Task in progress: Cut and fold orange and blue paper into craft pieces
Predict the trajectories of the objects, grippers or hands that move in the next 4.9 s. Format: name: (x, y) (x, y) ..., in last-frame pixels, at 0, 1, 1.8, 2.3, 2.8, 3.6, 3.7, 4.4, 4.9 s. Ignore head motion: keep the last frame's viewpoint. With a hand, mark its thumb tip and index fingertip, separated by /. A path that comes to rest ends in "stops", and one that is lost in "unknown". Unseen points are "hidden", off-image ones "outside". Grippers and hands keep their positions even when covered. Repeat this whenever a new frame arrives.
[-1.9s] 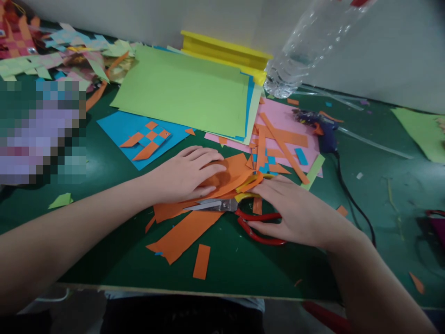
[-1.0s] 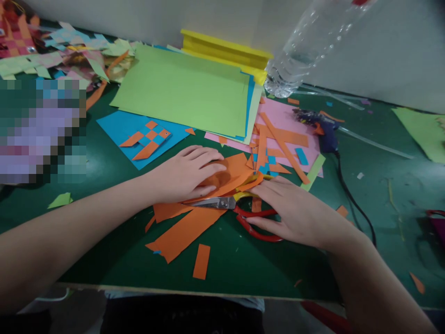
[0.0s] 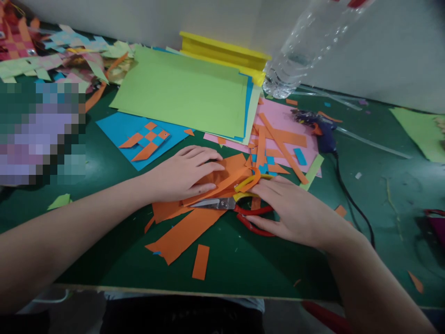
scissors with red and yellow handles: (234, 203) (233, 204) (233, 204) (231, 205) (234, 205) (260, 176) (265, 167) (276, 157) (273, 163)
woven orange and blue paper piece with long orange strips: (234, 180) (233, 179) (234, 175) (232, 177) (233, 177) (227, 175) (227, 171) (229, 154) (230, 162)
left hand: (215, 185)/(223, 170) (215, 188)/(223, 171) (213, 192)/(205, 191) (213, 197)/(205, 192) (215, 188)/(208, 190) (209, 161)/(212, 161) (209, 162)/(211, 161) (210, 156)/(207, 157) (210, 152)/(208, 166)
right hand: (248, 218)/(244, 197) (247, 218)/(247, 203) (246, 217)/(241, 194) (244, 217)/(239, 194) (248, 213)/(244, 195) (268, 192)/(276, 170) (271, 185)/(282, 164) (277, 179)/(293, 154) (275, 183)/(288, 159)

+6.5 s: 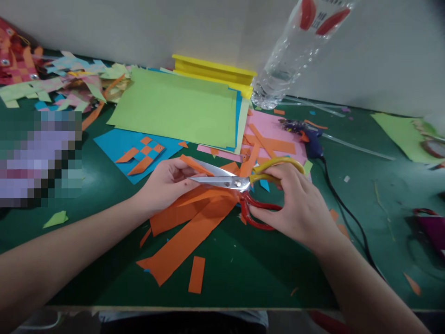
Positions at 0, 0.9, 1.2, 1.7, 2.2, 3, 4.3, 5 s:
left hand: (206, 180)/(207, 179) (205, 177)/(210, 177) (204, 178)/(210, 177) (206, 177)/(210, 176) (205, 174)/(211, 176) (206, 178)/(212, 181) (210, 188)/(219, 180) (211, 193)/(220, 184)

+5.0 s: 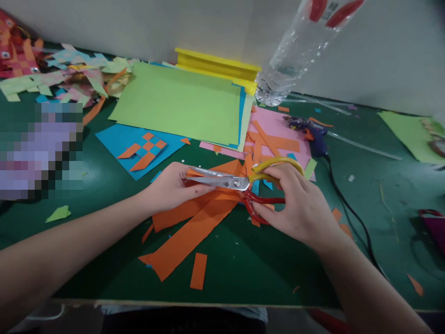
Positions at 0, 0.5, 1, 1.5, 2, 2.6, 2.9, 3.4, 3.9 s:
scissors with red and yellow handles: (248, 184) (246, 184) (245, 185) (245, 184) (247, 182) (247, 181) (247, 182) (259, 170) (253, 178)
left hand: (214, 190)/(223, 181) (215, 189)/(219, 185) (215, 190)/(219, 189) (212, 185)/(219, 186) (213, 183)/(217, 186) (216, 182)/(218, 186) (214, 182)/(218, 185) (211, 185)/(223, 183) (205, 178)/(215, 180)
right hand: (255, 197)/(258, 175) (254, 196)/(257, 176) (253, 197)/(255, 178) (254, 196)/(255, 176) (257, 194)/(258, 174) (258, 193)/(259, 174) (258, 193)/(259, 175) (265, 185)/(271, 165) (259, 193)/(263, 169)

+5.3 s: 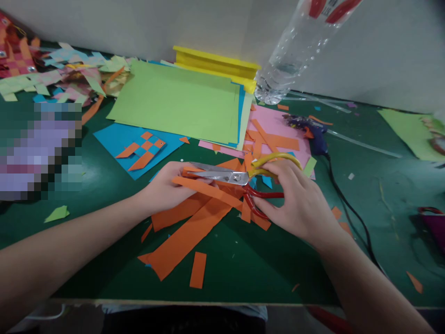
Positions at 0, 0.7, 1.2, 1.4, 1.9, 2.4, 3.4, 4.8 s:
scissors with red and yellow handles: (247, 178) (247, 179) (247, 179) (246, 180) (245, 180) (245, 179) (246, 179) (262, 164)
woven orange and blue paper piece with long orange strips: (222, 195) (222, 195) (222, 195) (222, 195) (222, 196) (222, 196) (222, 194) (224, 184)
left hand: (212, 182)/(214, 185) (211, 183)/(214, 184) (213, 183)/(216, 184) (211, 182)/(216, 184) (214, 186)/(215, 186) (214, 186)/(216, 184) (213, 180)/(221, 178) (216, 179)/(216, 196)
right hand: (255, 193)/(257, 169) (255, 192)/(255, 171) (254, 193)/(257, 172) (254, 194)/(256, 173) (254, 194)/(256, 172) (255, 195)/(257, 173) (255, 193)/(256, 172) (267, 181)/(273, 159)

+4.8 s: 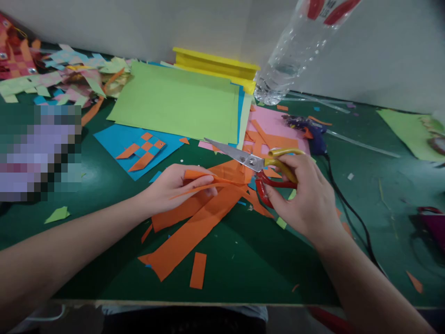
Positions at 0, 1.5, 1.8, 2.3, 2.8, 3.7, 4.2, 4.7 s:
scissors with red and yellow handles: (261, 164) (246, 184) (245, 185) stops
woven orange and blue paper piece with long orange strips: (224, 185) (218, 194) stops
left hand: (216, 179)/(216, 197) (204, 183)/(214, 189) (206, 184)/(218, 184) (206, 183)/(216, 186) (206, 182)/(213, 189) (204, 181)/(207, 190) (204, 180)/(210, 187) (206, 179)/(213, 187)
right hand: (266, 181)/(273, 160) (252, 198)/(259, 172) (250, 199)/(257, 173) (249, 198)/(255, 173) (248, 198)/(252, 175) (247, 199)/(250, 177) (247, 197)/(252, 174) (249, 198)/(254, 175)

